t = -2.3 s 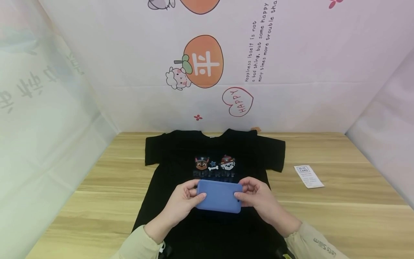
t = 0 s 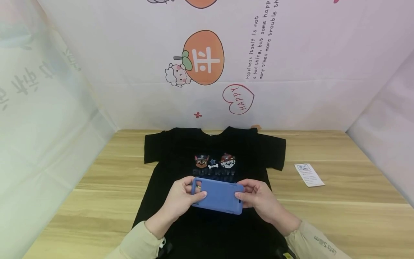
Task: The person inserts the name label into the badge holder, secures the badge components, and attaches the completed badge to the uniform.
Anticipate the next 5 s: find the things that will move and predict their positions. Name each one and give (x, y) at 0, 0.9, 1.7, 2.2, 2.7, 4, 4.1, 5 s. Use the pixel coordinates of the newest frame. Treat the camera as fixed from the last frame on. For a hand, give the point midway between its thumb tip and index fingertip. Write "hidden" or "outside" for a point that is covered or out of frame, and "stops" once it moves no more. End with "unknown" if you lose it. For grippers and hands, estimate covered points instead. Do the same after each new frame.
solid blue badge holder back cover: (222, 196) (227, 192) (230, 194) (230, 194) (231, 195) (235, 197) stops
left hand: (209, 190) (210, 178) (212, 181) stops
right hand: (238, 191) (243, 186) (245, 186) (246, 187) (248, 188) (251, 188) stops

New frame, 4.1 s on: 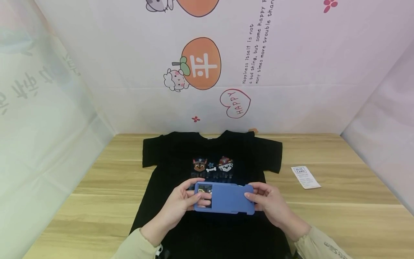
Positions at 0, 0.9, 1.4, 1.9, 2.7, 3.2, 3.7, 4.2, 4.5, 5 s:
blue badge holder frame with clear window: (215, 197) (215, 198) (214, 198) (214, 198) (214, 198) (212, 197) (209, 196) (206, 194) (204, 192) (203, 192)
solid blue badge holder back cover: (233, 199) (235, 199) (236, 199) (238, 199) (239, 199) (240, 198) (243, 197) (246, 194) (252, 190) (259, 208)
left hand: (208, 185) (207, 185) (207, 185) (205, 185) (206, 186) (204, 184) (201, 183) (197, 183) (194, 182) (193, 181)
right hand: (248, 190) (250, 190) (251, 191) (252, 191) (254, 191) (254, 189) (258, 189) (262, 186) (269, 183) (270, 196)

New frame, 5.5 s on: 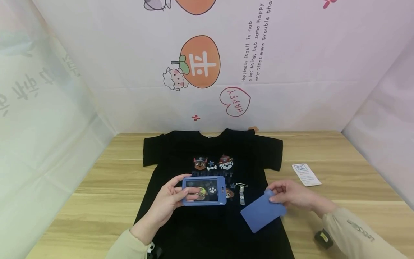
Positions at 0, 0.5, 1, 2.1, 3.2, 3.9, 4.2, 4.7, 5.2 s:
right hand: (272, 197) (271, 194) (271, 194) (277, 191) (300, 172) (316, 169) (315, 170) (310, 171) (306, 171)

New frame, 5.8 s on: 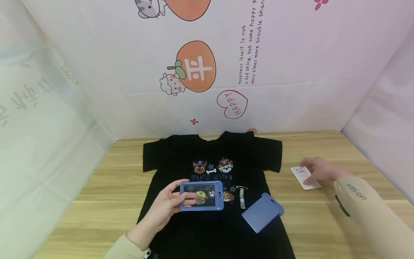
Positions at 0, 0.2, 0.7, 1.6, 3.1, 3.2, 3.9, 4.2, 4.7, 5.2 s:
blue badge holder frame with clear window: (202, 196) (202, 196) (202, 197) (204, 196) (204, 193) (204, 192) (205, 191) stops
white printed ID card label: (306, 178) (307, 180) (308, 181) (305, 180) (287, 176) (284, 176) (261, 181) (252, 183) (242, 185) (231, 182)
right hand: (306, 176) (307, 178) (309, 178) (314, 173) (300, 169) (296, 169) (271, 173) (263, 175) (253, 176) (246, 177)

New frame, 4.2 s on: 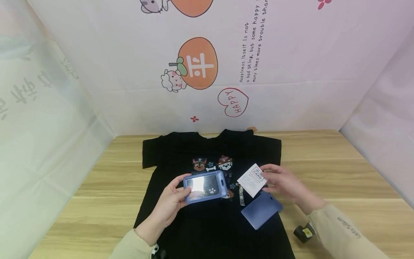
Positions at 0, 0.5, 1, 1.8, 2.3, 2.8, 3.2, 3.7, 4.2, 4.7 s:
blue badge holder frame with clear window: (206, 187) (206, 186) (208, 186) (209, 186) (210, 185) (211, 185) (211, 186) (212, 187) stops
white printed ID card label: (252, 181) (243, 182) (232, 180) (219, 182) (215, 182) (212, 183) (211, 185) (211, 186) (212, 189) (212, 191)
left hand: (195, 180) (197, 180) (199, 179) (200, 178) (200, 179) (200, 179) (201, 180) (201, 181) stops
right hand: (263, 172) (254, 174) (246, 174) (237, 180) (234, 179) (231, 181) (230, 182) (233, 182) (229, 178) (229, 181)

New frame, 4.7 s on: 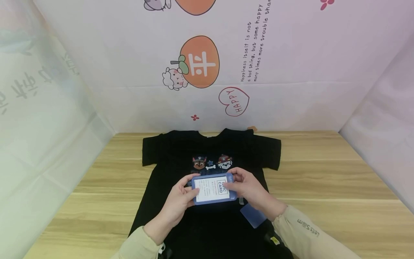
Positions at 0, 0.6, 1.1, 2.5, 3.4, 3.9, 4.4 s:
right hand: (229, 179) (236, 180) (246, 179) (275, 188) (273, 194) stops

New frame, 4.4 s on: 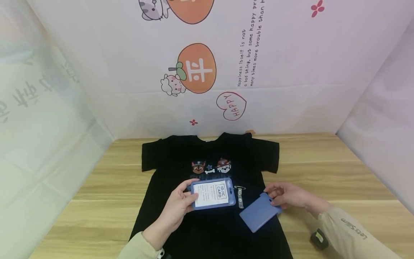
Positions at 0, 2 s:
solid blue badge holder back cover: (260, 212) (258, 188)
right hand: (271, 198) (276, 182)

